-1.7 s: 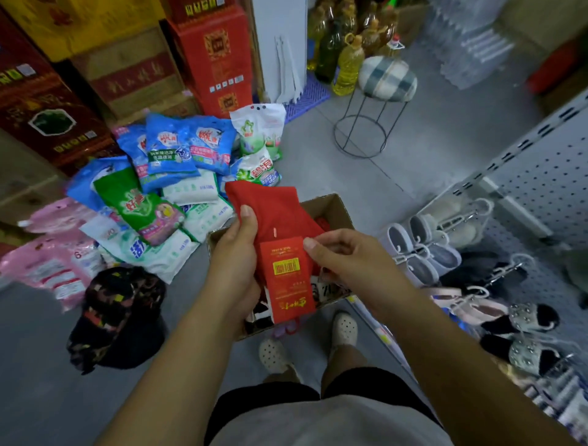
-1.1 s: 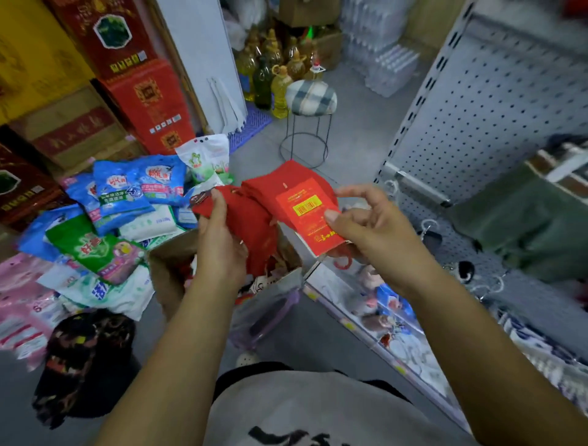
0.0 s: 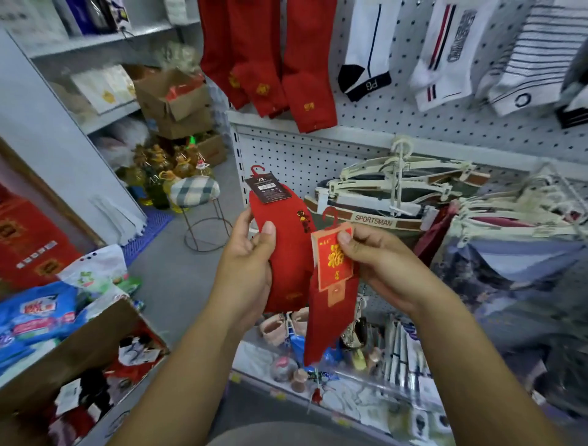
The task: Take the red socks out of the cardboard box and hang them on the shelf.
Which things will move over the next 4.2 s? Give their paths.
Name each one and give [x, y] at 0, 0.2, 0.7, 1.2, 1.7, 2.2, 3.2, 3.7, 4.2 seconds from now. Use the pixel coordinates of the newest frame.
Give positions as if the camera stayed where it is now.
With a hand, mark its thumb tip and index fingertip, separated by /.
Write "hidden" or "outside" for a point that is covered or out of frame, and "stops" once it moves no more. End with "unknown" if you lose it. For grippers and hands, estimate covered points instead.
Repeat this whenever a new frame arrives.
red socks with dark brown tag: [287, 244] [290, 235] [285, 187] [295, 173] [259, 191] [255, 128] [234, 60] [247, 56] [234, 51]
red socks with red and gold tag: [331, 290] [340, 280] [337, 252] [316, 211] [316, 225] [286, 218] [279, 127] [288, 89] [280, 96]
left hand: [272, 224]/[269, 203] [275, 201]/[269, 185] [264, 143]/[264, 136] [284, 121]/[298, 134] [261, 118]/[250, 107] [220, 16]/[224, 20] outside outside outside
right hand: [338, 239]/[323, 243] [335, 234]/[329, 243] [356, 190]/[337, 198] [345, 125]/[322, 129] [342, 144]/[315, 154] [286, 153]/[277, 165] [288, 77]/[286, 90] [299, 24]/[297, 44] [292, 33]/[290, 53]

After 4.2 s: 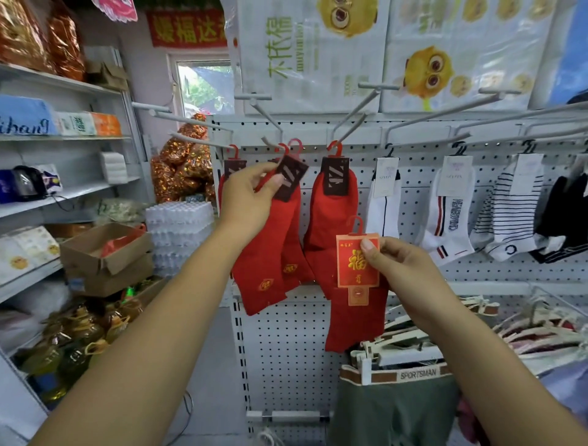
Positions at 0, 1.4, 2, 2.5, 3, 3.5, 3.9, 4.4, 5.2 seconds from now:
red socks with red and gold tag: [357, 294] [562, 396] outside outside outside outside outside outside hidden
left hand: [281, 177]/[287, 167] [549, 344]/[550, 348] outside outside outside outside outside outside outside
right hand: [364, 241]/[355, 252] [583, 307]/[554, 313] outside outside outside outside outside outside outside

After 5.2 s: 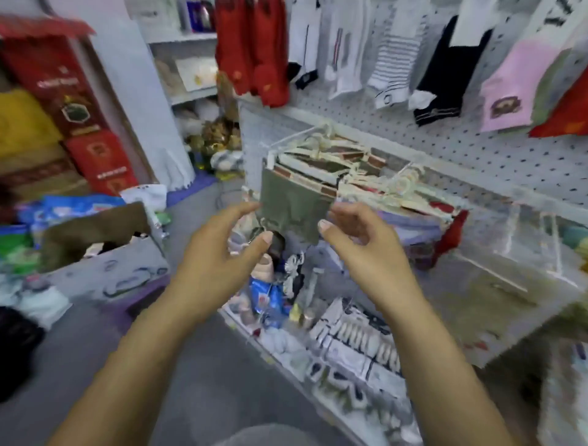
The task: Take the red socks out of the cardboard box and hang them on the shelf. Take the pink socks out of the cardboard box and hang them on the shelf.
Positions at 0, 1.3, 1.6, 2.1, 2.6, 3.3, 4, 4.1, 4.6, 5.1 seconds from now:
mauve-pink bear socks: hidden [124, 262] [124, 262] [124, 262] [122, 260] [88, 226] [36, 254] [34, 255] [30, 252] [43, 206]
light pink bear socks: hidden [82, 276] [82, 276] [82, 276] [82, 276] [82, 276] [82, 276] [82, 274] [86, 265] [106, 188]
left hand: [267, 234]/[262, 204] [56, 268]/[32, 273] [49, 250]/[28, 259] [51, 255]/[48, 265] [52, 256]/[47, 264] [71, 219]/[90, 230] [16, 251]/[16, 257] [13, 254]/[13, 258] [13, 251]/[10, 253] [28, 198]/[31, 199]
right hand: [323, 223]/[327, 209] [120, 226]/[123, 225] [110, 221]/[113, 222] [116, 251]/[114, 247] [119, 262]/[122, 266] [85, 220]/[86, 222] [68, 251]/[72, 255] [67, 259]/[78, 262] [75, 250]/[72, 253] [97, 172]/[94, 176]

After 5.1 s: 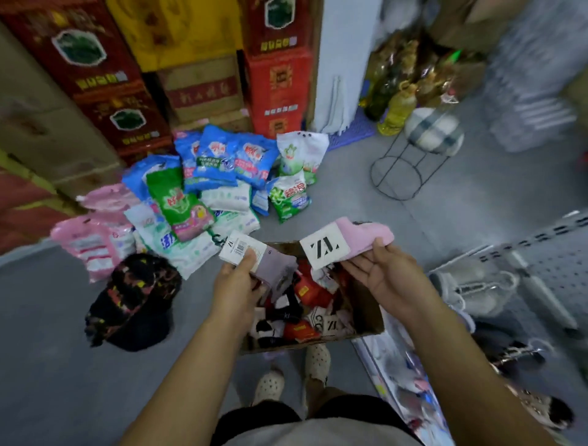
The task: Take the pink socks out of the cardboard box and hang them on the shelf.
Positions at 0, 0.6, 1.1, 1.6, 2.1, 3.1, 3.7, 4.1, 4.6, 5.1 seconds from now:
mauve-pink bear socks: [266, 263] [410, 289] outside hidden hidden hidden hidden hidden hidden hidden
light pink bear socks: [351, 239] [435, 322] outside hidden hidden hidden hidden hidden hidden hidden
left hand: [253, 252]/[252, 245] [430, 302]/[423, 286] outside unknown
right hand: [373, 239]/[356, 233] [505, 384]/[499, 385] outside unknown

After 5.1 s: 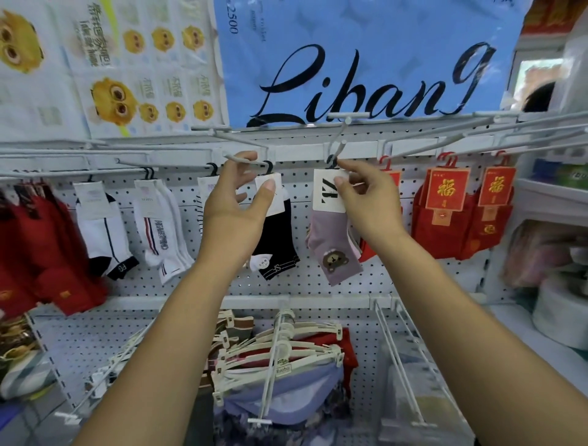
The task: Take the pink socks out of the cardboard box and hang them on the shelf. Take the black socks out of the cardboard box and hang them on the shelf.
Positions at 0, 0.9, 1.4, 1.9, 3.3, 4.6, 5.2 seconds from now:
mauve-pink bear socks: [332, 230] [329, 259] stops
left hand: [269, 180]/[259, 158] outside/[106, 413] outside unknown
right hand: [339, 176]/[339, 159] [186, 418]/[189, 368] outside outside outside outside outside

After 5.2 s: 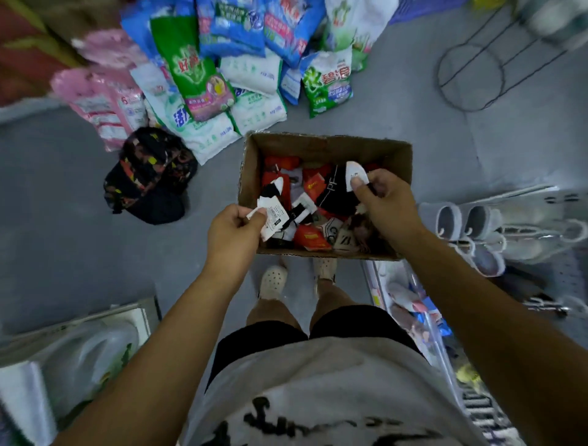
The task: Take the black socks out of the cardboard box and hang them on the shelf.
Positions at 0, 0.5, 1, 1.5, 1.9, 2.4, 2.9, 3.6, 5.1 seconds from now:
black socks with white tag: [274, 208] [331, 250] outside outside outside outside outside hidden hidden
black socks with white tag: [336, 193] [417, 308] outside outside outside outside outside hidden hidden
left hand: [264, 208]/[263, 220] [309, 218]/[314, 198] outside outside outside outside outside unknown
right hand: [356, 180]/[357, 190] [513, 276]/[482, 266] outside outside outside outside outside unknown

